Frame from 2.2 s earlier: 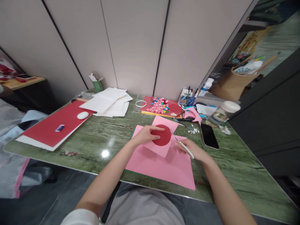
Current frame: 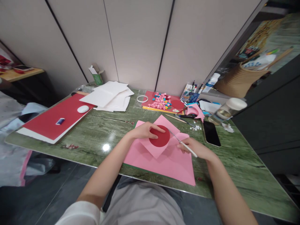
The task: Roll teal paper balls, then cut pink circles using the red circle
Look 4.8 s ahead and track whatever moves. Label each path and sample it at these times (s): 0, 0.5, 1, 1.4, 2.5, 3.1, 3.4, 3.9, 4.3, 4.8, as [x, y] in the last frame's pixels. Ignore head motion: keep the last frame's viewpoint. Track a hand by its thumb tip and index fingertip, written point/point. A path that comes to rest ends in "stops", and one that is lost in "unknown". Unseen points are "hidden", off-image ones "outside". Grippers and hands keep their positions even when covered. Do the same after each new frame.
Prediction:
red paper circle: [159, 136] [159, 136] [159, 138] [159, 139] [157, 143] [156, 145] [157, 146] [157, 147] [156, 147] [156, 149]
small pink paper piece: [159, 137] [159, 138] [159, 139] [159, 140] [157, 144] [156, 146] [156, 146] [156, 147] [155, 148] [155, 150]
white-handled scissors: [182, 143] [182, 143] [181, 144] [181, 145] [180, 147] [180, 148] [179, 149] [178, 149] stops
left hand: [157, 137]/[165, 132] [156, 139]/[165, 132] [156, 140]/[165, 134] [156, 141]/[164, 135] [155, 144]/[164, 140] [154, 146]/[164, 142] [154, 147]/[163, 143] [153, 147]/[164, 144] [152, 148]/[163, 146] [153, 150]/[164, 147]
right hand: [177, 147]/[183, 154] [177, 147]/[183, 154] [176, 147]/[182, 155] [177, 148]/[183, 155] [177, 151]/[183, 157] [178, 154]/[186, 159] [177, 154]/[184, 159] stops

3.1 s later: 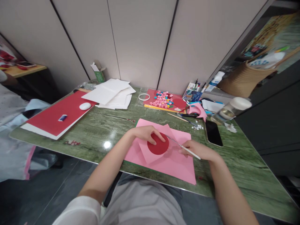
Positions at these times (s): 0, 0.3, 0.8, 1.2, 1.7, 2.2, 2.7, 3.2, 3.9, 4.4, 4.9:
red paper circle: [158, 143] [158, 144] [158, 145] [157, 146] [157, 147] [156, 148] [158, 145] [163, 133] [167, 144] [164, 156] [173, 136]
small pink paper piece: [157, 144] [158, 144] [157, 145] [156, 146] [156, 148] [155, 149] [157, 146] [162, 133] [165, 144] [161, 157] [171, 136]
white-handled scissors: [183, 147] [182, 147] [181, 148] [181, 148] [179, 148] [178, 149] [180, 147] [188, 131] [193, 133] stops
left hand: [155, 144]/[165, 141] [155, 145]/[165, 141] [155, 145]/[165, 142] [154, 146]/[165, 144] [154, 148]/[165, 146] [153, 149]/[164, 147] [154, 145]/[165, 143] [161, 136]/[168, 129] [163, 145]/[174, 140] [161, 156]/[173, 156] [159, 122]/[160, 110]
right hand: [180, 152]/[187, 158] [178, 152]/[185, 158] [178, 153]/[186, 159] [179, 154]/[187, 160] [177, 154]/[185, 160] [178, 154]/[185, 160] [179, 152]/[186, 156] [188, 135]/[192, 138] [177, 139]/[177, 141] [173, 156]/[181, 164] [180, 139]/[185, 150]

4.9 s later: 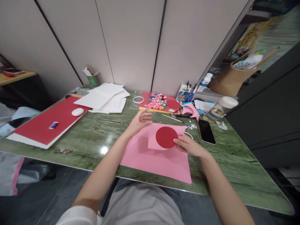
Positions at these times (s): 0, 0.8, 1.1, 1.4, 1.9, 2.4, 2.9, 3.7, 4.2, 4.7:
red paper circle: [167, 137] [165, 135] [161, 126] [160, 124] [159, 126] [154, 121] [159, 128] [158, 128] stops
small pink paper piece: [165, 137] [165, 133] [161, 126] [160, 124] [160, 126] [155, 121] [160, 126] [159, 127] stops
white-handled scissors: [187, 134] [187, 134] [187, 134] [181, 137] [187, 123] [179, 138] [183, 137] [178, 135] [176, 136] [176, 136]
left hand: [152, 124]/[152, 113] [162, 132]/[160, 130] [157, 125]/[155, 120] [155, 123]/[154, 118] [155, 124]/[153, 119] [150, 120]/[148, 114] [155, 125]/[154, 120] [154, 126]/[154, 121] stops
right hand: [173, 140]/[178, 150] [173, 138]/[175, 147] [186, 133]/[186, 137] [184, 140]/[186, 138] [186, 134]/[185, 130] [178, 141]/[175, 147] [182, 141]/[176, 147] [179, 140]/[182, 148] [178, 140]/[184, 148] [178, 142]/[186, 149]

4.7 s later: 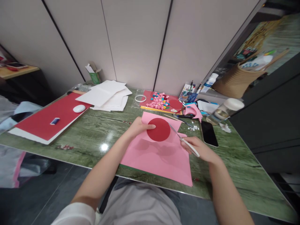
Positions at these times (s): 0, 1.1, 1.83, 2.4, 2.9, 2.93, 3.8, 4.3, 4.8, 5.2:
red paper circle: [158, 129] [158, 133] [157, 135] [158, 137] [157, 139] [157, 139] [156, 142] [156, 144] [156, 145] [156, 147]
small pink paper piece: [159, 128] [159, 130] [158, 132] [157, 133] [156, 134] [156, 134] [154, 137] [153, 139] [152, 140] [152, 143]
white-handled scissors: [183, 140] [182, 141] [183, 143] [181, 143] [182, 144] [182, 144] [181, 146] [183, 148] stops
left hand: [156, 127]/[155, 123] [155, 130]/[155, 126] [155, 131]/[155, 128] [155, 133]/[155, 130] stops
right hand: [181, 143]/[188, 151] [180, 144]/[187, 150] [181, 145]/[189, 153] [179, 146]/[186, 152] [180, 147]/[188, 154] [180, 147]/[188, 154] [179, 148]/[186, 154] [180, 151]/[190, 156] [180, 152]/[190, 156] [177, 152]/[186, 156]

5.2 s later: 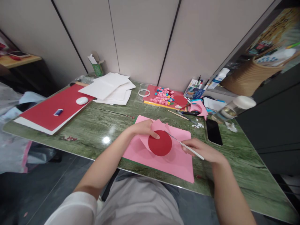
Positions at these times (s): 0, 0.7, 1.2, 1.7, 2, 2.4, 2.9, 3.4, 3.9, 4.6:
red paper circle: [160, 143] [158, 147] [159, 139] [167, 134] [167, 152] [169, 145] [175, 134] stops
small pink paper piece: [156, 138] [154, 142] [155, 134] [162, 129] [161, 146] [166, 138] [177, 126] stops
white-handled scissors: [185, 146] [185, 149] [192, 143] [185, 134] [189, 135] stops
left hand: [159, 138]/[156, 134] [156, 141]/[153, 134] [158, 135]/[155, 131] [165, 132]/[162, 129] [166, 147]/[162, 141] [169, 133]/[166, 129] [175, 133]/[172, 140] [175, 133]/[170, 140] [175, 131]/[169, 139] [176, 135]/[174, 138]
right hand: [182, 149]/[190, 153] [184, 152]/[194, 156] [189, 147]/[196, 152] [190, 130]/[190, 132] [178, 151]/[184, 160] [175, 143]/[183, 152] [183, 134]/[176, 142] [178, 135]/[170, 135] [181, 133]/[183, 145] [181, 136]/[180, 146]

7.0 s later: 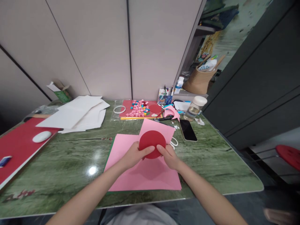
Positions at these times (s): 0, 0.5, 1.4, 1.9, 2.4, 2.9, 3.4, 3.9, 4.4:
red paper circle: [152, 144] [136, 135] [130, 133] [131, 133] [133, 135] [135, 136] stops
small pink paper piece: [156, 134] [136, 126] [129, 125] [130, 125] [133, 126] [135, 127] stops
white-handled scissors: [172, 141] [172, 141] [162, 140] [157, 145] [157, 145] [158, 144] stops
left hand: [153, 147]/[151, 152] [138, 137]/[138, 140] [132, 134]/[132, 138] [133, 135]/[132, 139] [134, 138]/[135, 138] stops
right hand: [157, 145]/[159, 155] [167, 141]/[169, 143] [162, 144]/[158, 149] [157, 149]/[156, 156] [157, 149]/[156, 156] [159, 149]/[157, 156] [157, 148]/[162, 156] [157, 148]/[164, 155] [158, 148]/[166, 155]

